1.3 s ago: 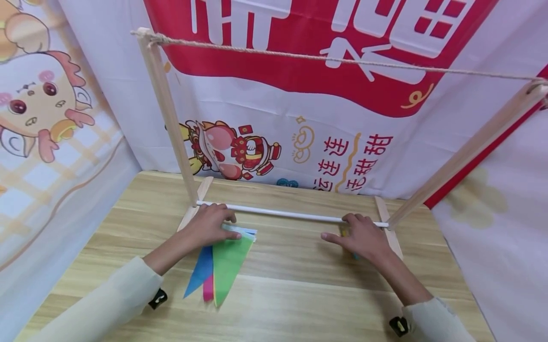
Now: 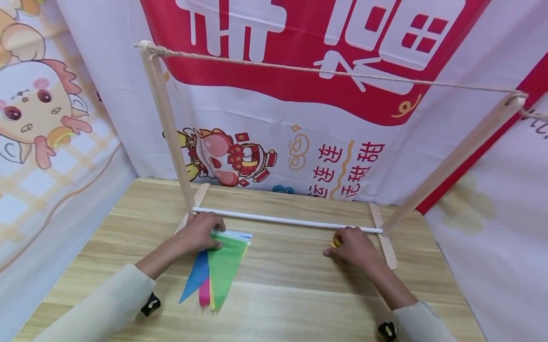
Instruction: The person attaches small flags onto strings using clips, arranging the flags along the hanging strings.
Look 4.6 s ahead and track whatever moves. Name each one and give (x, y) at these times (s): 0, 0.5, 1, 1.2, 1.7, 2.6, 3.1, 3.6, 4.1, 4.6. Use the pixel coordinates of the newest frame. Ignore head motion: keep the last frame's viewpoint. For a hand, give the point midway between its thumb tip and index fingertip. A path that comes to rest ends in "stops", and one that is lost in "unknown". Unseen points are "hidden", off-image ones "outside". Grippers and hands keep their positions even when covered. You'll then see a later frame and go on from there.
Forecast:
green triangular flag: (224, 263) (226, 264) (226, 264) (226, 263) (237, 244) (243, 199) (241, 184) (241, 169) (241, 155) (236, 143)
yellow clip: (335, 245) (335, 246) (333, 245) (333, 244) (334, 233) (324, 201) (320, 174) (311, 154) (302, 137) (288, 126)
left hand: (222, 239) (220, 236) (217, 237) (217, 236) (226, 220) (227, 179) (226, 161) (221, 144) (219, 128) (214, 113)
right hand: (328, 249) (325, 249) (324, 247) (323, 245) (324, 233) (315, 202) (309, 176) (298, 154) (286, 138) (271, 122)

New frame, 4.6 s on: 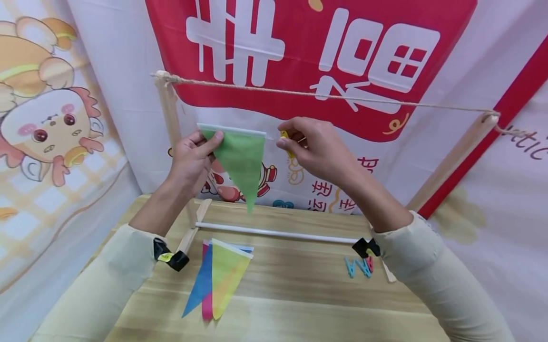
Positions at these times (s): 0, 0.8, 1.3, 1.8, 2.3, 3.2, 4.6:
green triangular flag: (241, 158) (235, 140) (235, 137) (234, 130) (232, 125) (230, 122) (230, 120)
yellow clip: (287, 143) (270, 114) (254, 96) (239, 85) (237, 75) (227, 70) (220, 76)
left hand: (220, 131) (211, 111) (211, 109) (210, 100) (208, 96) (207, 93) (204, 89)
right hand: (272, 139) (255, 106) (242, 86) (228, 73) (224, 62) (216, 51) (210, 57)

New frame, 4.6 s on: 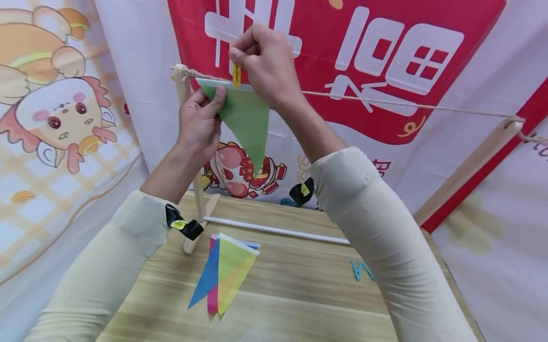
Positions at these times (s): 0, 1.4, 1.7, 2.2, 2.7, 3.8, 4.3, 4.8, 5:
left hand: (220, 83) (222, 84) (221, 84) (220, 89) (223, 95) (230, 108) (229, 109) (229, 112) (230, 115)
right hand: (229, 51) (224, 64) (226, 64) (228, 67) (230, 73) (250, 87) (256, 102) (263, 114) (267, 118)

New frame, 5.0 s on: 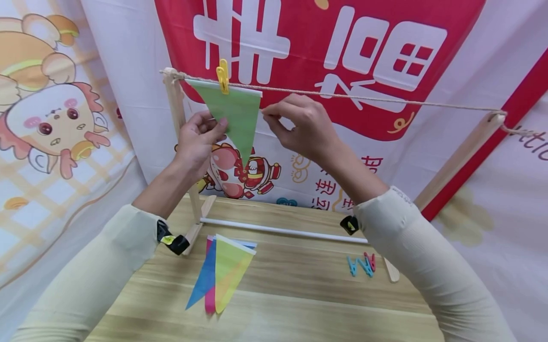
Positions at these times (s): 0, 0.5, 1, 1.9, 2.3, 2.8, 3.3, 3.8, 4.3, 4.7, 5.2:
left hand: (221, 117) (225, 125) (224, 132) (227, 149) (232, 156) (237, 162) (238, 166) (239, 175) (241, 182) (241, 186) (239, 190)
right hand: (257, 118) (270, 125) (280, 134) (292, 145) (295, 150) (296, 155) (302, 161) (308, 172) (312, 179) (315, 188) (320, 196)

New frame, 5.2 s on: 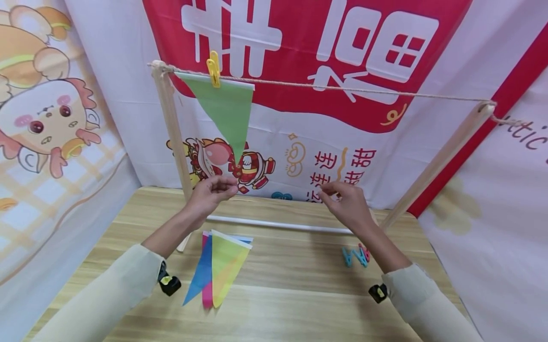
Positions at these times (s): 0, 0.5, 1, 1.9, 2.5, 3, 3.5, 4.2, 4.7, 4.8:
yellow triangular flag: (226, 262) (226, 262) (226, 262) (226, 262) (226, 262) (226, 262) (227, 262) (228, 261) (234, 255) (236, 252)
left hand: (233, 186) (232, 190) (231, 195) (227, 209) (227, 216) (223, 225) (222, 234) (222, 236) (224, 230) (226, 228)
right hand: (314, 191) (320, 201) (325, 213) (334, 231) (341, 245) (345, 249) (344, 250) (332, 250) stops

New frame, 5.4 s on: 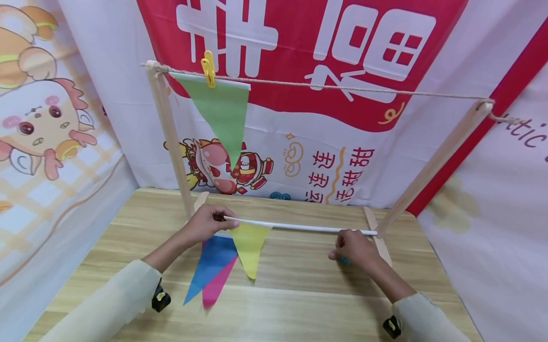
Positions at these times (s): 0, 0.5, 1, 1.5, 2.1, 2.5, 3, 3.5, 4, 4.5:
yellow triangular flag: (250, 242) (261, 235) (265, 230) (273, 224) (281, 213) (283, 200) (282, 180) (282, 174) (282, 167) (285, 158)
light blue clip: (344, 258) (342, 258) (338, 250) (337, 240) (335, 227) (332, 220) (331, 214) (332, 203) (331, 197) (328, 187)
left hand: (235, 221) (241, 212) (243, 207) (250, 202) (254, 192) (256, 179) (253, 160) (252, 152) (251, 144) (255, 133)
right hand: (329, 251) (327, 248) (326, 240) (325, 230) (322, 217) (318, 210) (317, 205) (317, 195) (315, 189) (313, 179)

